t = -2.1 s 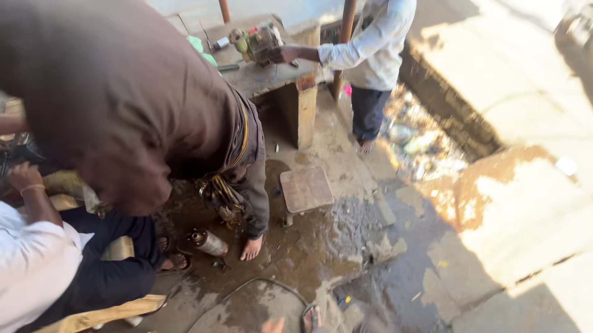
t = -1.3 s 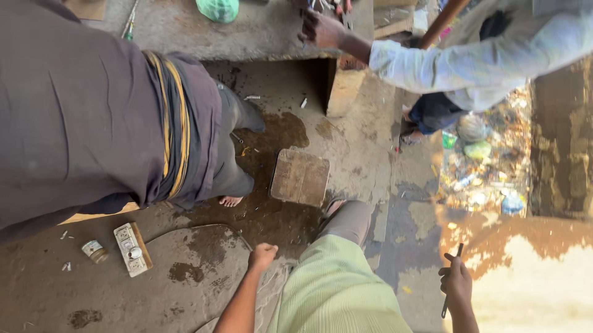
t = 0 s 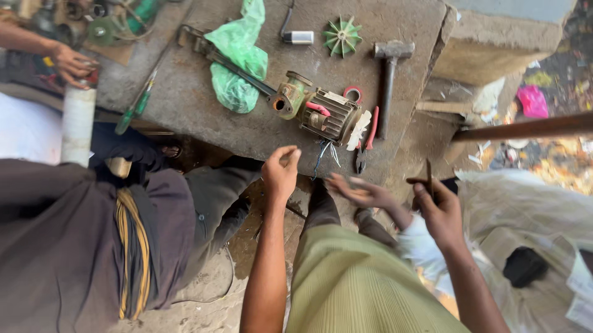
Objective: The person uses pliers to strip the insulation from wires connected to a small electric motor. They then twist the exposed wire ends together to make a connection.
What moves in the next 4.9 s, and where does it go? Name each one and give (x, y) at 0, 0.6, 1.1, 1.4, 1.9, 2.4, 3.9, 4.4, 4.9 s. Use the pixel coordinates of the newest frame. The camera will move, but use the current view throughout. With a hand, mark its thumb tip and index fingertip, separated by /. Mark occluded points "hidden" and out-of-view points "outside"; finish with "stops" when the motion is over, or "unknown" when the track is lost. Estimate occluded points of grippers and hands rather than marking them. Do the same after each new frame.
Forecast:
thin flat metal blade: (430, 183) (400, 212) (398, 209) (390, 212) (381, 211) (352, 180) (362, 173) (360, 171) (354, 181)
bunch of white and blue motor wires: (326, 153) (336, 160) (337, 160) (336, 160) (335, 159) (327, 157) (342, 157) stops
left hand: (299, 151)/(294, 148) (324, 152)/(323, 154) (328, 147)/(330, 148) (325, 150)/(327, 151) (318, 147)/(321, 150) (317, 157)/(311, 165) (344, 158)/(348, 156) stops
right hand: (417, 186)/(409, 181) (387, 212)/(385, 207) (384, 209)/(384, 205) (377, 213)/(376, 209) (369, 209)/(368, 207) (340, 177)/(341, 178) (357, 168)/(359, 174) (357, 170)/(361, 175) (356, 172)/(346, 178)

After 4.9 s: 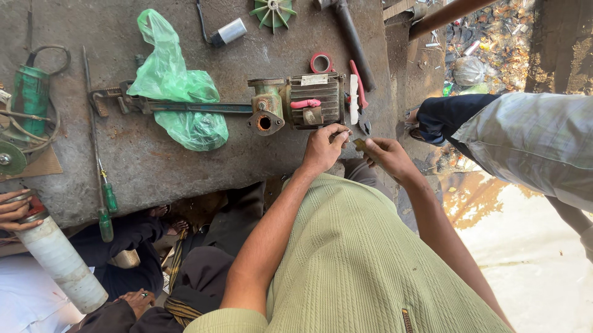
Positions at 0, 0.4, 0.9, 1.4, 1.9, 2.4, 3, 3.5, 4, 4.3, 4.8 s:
thin flat metal blade: (365, 148) (369, 159) (372, 158) (365, 154) (369, 147) (361, 146) (385, 157) (358, 151) (399, 171) (362, 171) (394, 161)
bunch of white and blue motor wires: (343, 133) (343, 136) (333, 135) (335, 135) (338, 140) (338, 142) stops
left hand: (346, 133)/(349, 132) (346, 138)/(348, 135) (335, 157)/(343, 155) (343, 151)/(348, 146) (342, 147)/(344, 144) stops
right hand: (364, 139)/(355, 148) (356, 155)/(360, 162) (365, 159)/(369, 162) (352, 158)/(357, 161) (355, 155)/(369, 143) (348, 144)/(359, 147) (387, 148)/(378, 151) (349, 154)/(349, 140) (390, 144)/(388, 131) (354, 152)/(349, 139) (385, 140)/(383, 130)

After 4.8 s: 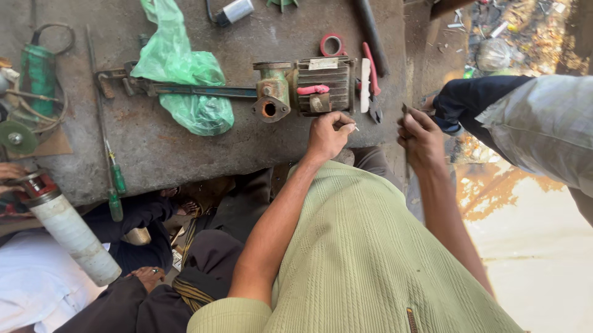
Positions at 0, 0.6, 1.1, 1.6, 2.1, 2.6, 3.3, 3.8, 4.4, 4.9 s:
thin flat metal blade: (406, 143) (372, 143) (388, 154) (407, 153) (368, 146) (391, 163) (386, 154) (368, 132) (382, 136) (405, 134)
left hand: (353, 125)/(354, 123) (356, 125)/(355, 123) (357, 127)/(356, 124) (355, 128)/(354, 125) (354, 128)/(354, 126) (354, 129)/(354, 128) (356, 134)/(356, 131) (354, 136)/(353, 133) (351, 137)/(353, 134) (350, 139)/(351, 135)
right hand: (398, 121)/(396, 110) (368, 127)/(364, 119) (381, 135)/(375, 125) (403, 119)/(400, 114) (365, 131)/(360, 122) (382, 134)/(376, 122) (382, 124)/(379, 121) (354, 139)/(366, 120) (367, 143)/(376, 121) (385, 139)/(396, 121)

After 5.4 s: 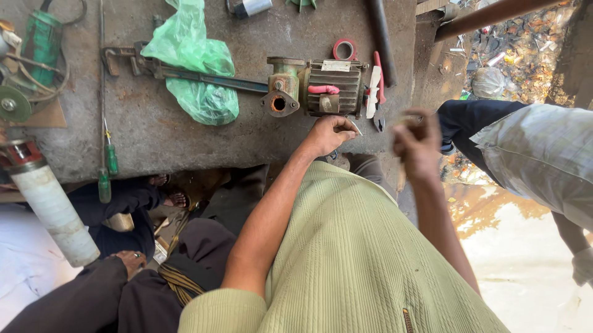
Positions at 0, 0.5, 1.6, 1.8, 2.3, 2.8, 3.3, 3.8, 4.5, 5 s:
thin flat metal blade: (406, 139) (392, 175) (373, 170) (368, 167) (371, 171) (398, 171) (370, 146) (406, 174) (384, 167) (399, 162)
right hand: (393, 130)/(405, 114) (391, 149)/(385, 145) (376, 145)/(369, 138) (371, 141)/(363, 138) (372, 145)/(364, 137) (393, 143)/(393, 137) (362, 140)/(366, 128) (400, 140)/(401, 129) (381, 143)/(384, 130) (392, 138)/(393, 127)

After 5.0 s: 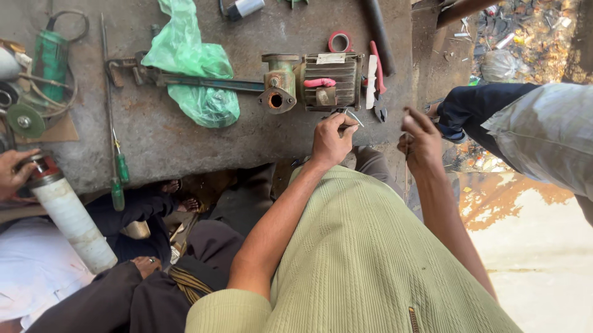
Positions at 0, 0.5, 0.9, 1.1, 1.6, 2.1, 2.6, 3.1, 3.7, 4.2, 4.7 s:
thin flat metal blade: (408, 143) (405, 133) (377, 125) (366, 116) (360, 129) (369, 124) (424, 102) (363, 130) (370, 117) (356, 131) (378, 121)
bunch of white and blue motor wires: (348, 117) (350, 117) (351, 121) (343, 128) (341, 134) (342, 132) (348, 126) (345, 131) (347, 127) (340, 135) (347, 127)
left hand: (354, 126)/(353, 124) (354, 129)/(354, 126) (350, 119)/(355, 120) (346, 121)/(352, 122) (347, 135)/(355, 128) (350, 135)/(355, 132) (349, 126)/(353, 128) (342, 126)/(346, 128) (346, 125)/(351, 126) stops
right hand: (399, 119)/(400, 107) (393, 119)/(395, 103) (367, 131)/(373, 108) (357, 129)/(360, 104) (349, 141)/(346, 119) (363, 139)/(359, 113) (416, 100)/(415, 84) (363, 139)/(357, 123) (364, 128)/(362, 109) (350, 142)/(347, 123) (368, 131)/(375, 110)

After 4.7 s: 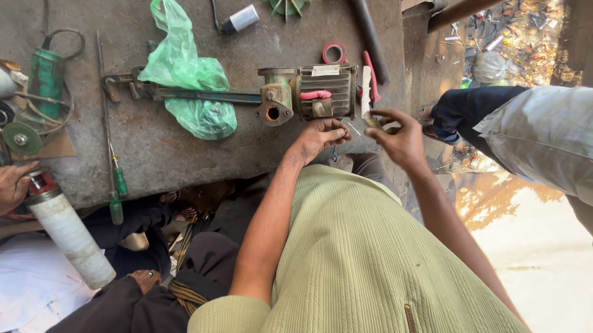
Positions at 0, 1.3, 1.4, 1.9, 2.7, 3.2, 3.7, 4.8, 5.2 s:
thin flat metal blade: (374, 123) (355, 129) (354, 128) (409, 119) (352, 139) (339, 145) (345, 128) (353, 129) (350, 136)
bunch of white and blue motor wires: (344, 130) (337, 137) (336, 135) (341, 132) (332, 135) (333, 149) (333, 139) (338, 138) (337, 135)
left hand: (344, 129)/(349, 129) (348, 132)/(351, 132) (349, 133)/(351, 132) (339, 141)/(343, 135) (329, 135)/(328, 124) (334, 143)/(339, 121) (342, 135)/(342, 125) (341, 135)/(344, 133) (340, 136)/(342, 135)
right hand: (365, 134)/(371, 112) (346, 139)/(354, 118) (344, 136)/(352, 117) (399, 118)/(408, 99) (350, 148)/(343, 127) (347, 154)/(326, 135) (352, 138)/(340, 122) (360, 130)/(352, 118) (355, 143)/(346, 127)

